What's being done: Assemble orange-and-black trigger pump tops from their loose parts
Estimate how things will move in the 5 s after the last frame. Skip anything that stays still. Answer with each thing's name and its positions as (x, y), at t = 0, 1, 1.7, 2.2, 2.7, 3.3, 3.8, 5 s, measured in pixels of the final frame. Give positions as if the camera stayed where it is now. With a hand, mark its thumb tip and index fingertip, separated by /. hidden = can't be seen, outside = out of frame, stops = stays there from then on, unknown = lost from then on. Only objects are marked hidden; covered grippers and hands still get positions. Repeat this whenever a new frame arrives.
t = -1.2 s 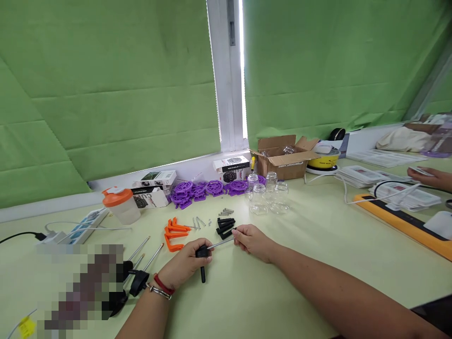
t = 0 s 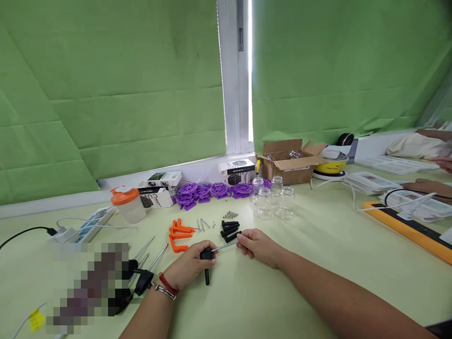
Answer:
black pump top with metal rod: (207, 254) (198, 248) (138, 237) hidden hidden (136, 241) stops
black plastic pump spout: (231, 236) (231, 236) (231, 236) (231, 236) (231, 236) (233, 237) (227, 244) (219, 244)
left hand: (217, 262)/(219, 255) (207, 254)/(208, 244) (147, 229)/(143, 226) unknown
right hand: (237, 237)/(240, 245) (236, 246)/(238, 247) (237, 249)/(239, 252) (238, 250)/(238, 251) (238, 249)/(237, 250) (242, 238)/(235, 235) (237, 244)/(231, 244) (237, 218)/(233, 221)

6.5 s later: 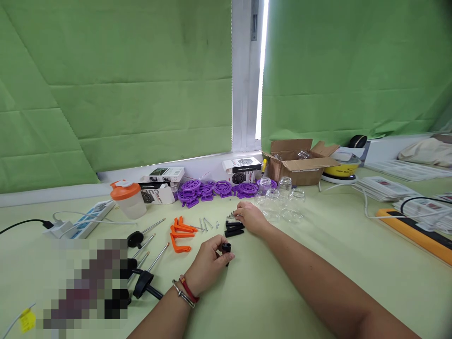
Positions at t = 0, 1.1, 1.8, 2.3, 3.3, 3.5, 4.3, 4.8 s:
black plastic pump spout: (225, 249) (224, 249) (224, 248) (224, 249) (187, 282) (186, 278) (174, 281) (174, 272)
black plastic pump spout: (234, 233) (234, 233) hidden hidden (231, 234) (232, 235) (231, 233) (224, 242)
small metal coil spring: (234, 214) (231, 218) (224, 237) (225, 241) hidden hidden hidden hidden
left hand: (234, 255)/(230, 252) (232, 254)/(230, 252) (232, 254)/(232, 249) (232, 254)/(231, 250) (199, 275)/(195, 266) (191, 269)/(190, 265) (178, 268)/(177, 266) (227, 242)/(223, 240)
right hand: (237, 216)/(233, 217) (235, 219)/(232, 220) (229, 244)/(226, 241) (233, 246)/(228, 239) (240, 237)/(237, 235) (240, 238)/(237, 235) (237, 238)/(238, 238) (233, 250)/(232, 248)

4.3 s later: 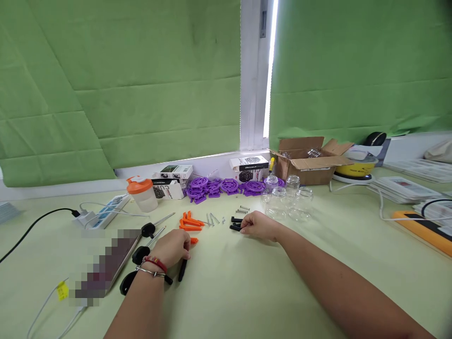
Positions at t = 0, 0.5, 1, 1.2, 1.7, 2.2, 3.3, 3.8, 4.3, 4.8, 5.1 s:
black plastic pump spout: (236, 228) (230, 235) (227, 240) (227, 240) (228, 242) stops
small metal coil spring: hidden hidden hidden hidden hidden hidden hidden (243, 213) (241, 210) (235, 216) (233, 229)
left hand: (186, 256)/(186, 255) (232, 236)/(229, 233) (231, 237)/(226, 242) (232, 237)/(226, 242) (232, 240)/(228, 244) (236, 243)/(234, 244) stops
right hand: (242, 233)/(243, 233) (237, 243)/(237, 241) (245, 215)/(240, 218) (245, 219)/(240, 221) (244, 215)/(239, 216) (243, 218)/(240, 220) (248, 212)/(244, 211) (246, 215)/(244, 215) (245, 214)/(243, 214) (239, 222)/(235, 214) (236, 233)/(234, 225)

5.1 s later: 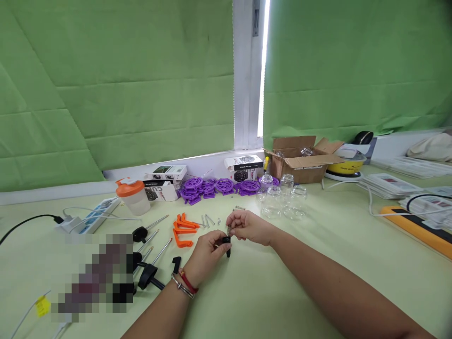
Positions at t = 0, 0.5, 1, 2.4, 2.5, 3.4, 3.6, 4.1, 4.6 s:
black plastic pump spout: (227, 244) (223, 240) (222, 239) (228, 243) (227, 244) (207, 270) (194, 271) (181, 275) (179, 273)
small metal coil spring: (229, 231) (233, 287) (223, 286) (228, 231) (227, 232) hidden hidden hidden hidden
left hand: (230, 245)/(231, 246) (228, 238)/(225, 241) (227, 238)/(225, 240) (231, 245)/(232, 243) (231, 245)/(233, 244) (210, 257)/(210, 257) (201, 261)/(202, 261) (189, 265)/(190, 263) (183, 262)/(185, 259)
right hand: (231, 234)/(229, 226) (239, 265)/(243, 256) (230, 285)/(233, 279) (230, 231)/(230, 226) (230, 234)/(231, 230) (246, 218)/(241, 218) (244, 219)/(240, 221) (239, 233)/(236, 229) (238, 230)/(236, 230)

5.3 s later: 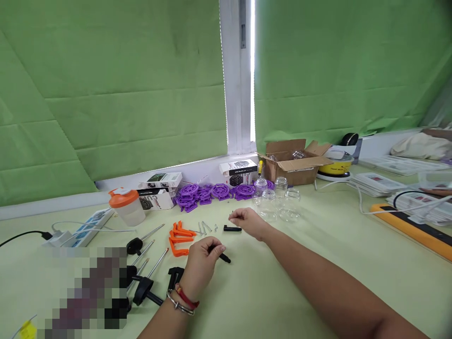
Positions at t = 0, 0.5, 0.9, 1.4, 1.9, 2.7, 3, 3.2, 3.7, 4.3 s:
small metal coil spring: hidden hidden hidden hidden (236, 213) (231, 220) (228, 244) (228, 247) (222, 242) (224, 247)
left hand: (226, 246)/(222, 253) (230, 263)/(221, 258) (229, 258)/(226, 253) (228, 256)/(225, 253) (230, 258)/(226, 253) (231, 257)/(230, 255) stops
right hand: (230, 223)/(228, 224) (233, 225)/(228, 226) (237, 224)/(232, 228) (224, 245)/(220, 248) (238, 217)/(231, 216) (238, 220)/(234, 219) (233, 244)/(224, 248) (237, 248)/(223, 251) (229, 247)/(219, 238) (230, 254)/(225, 258)

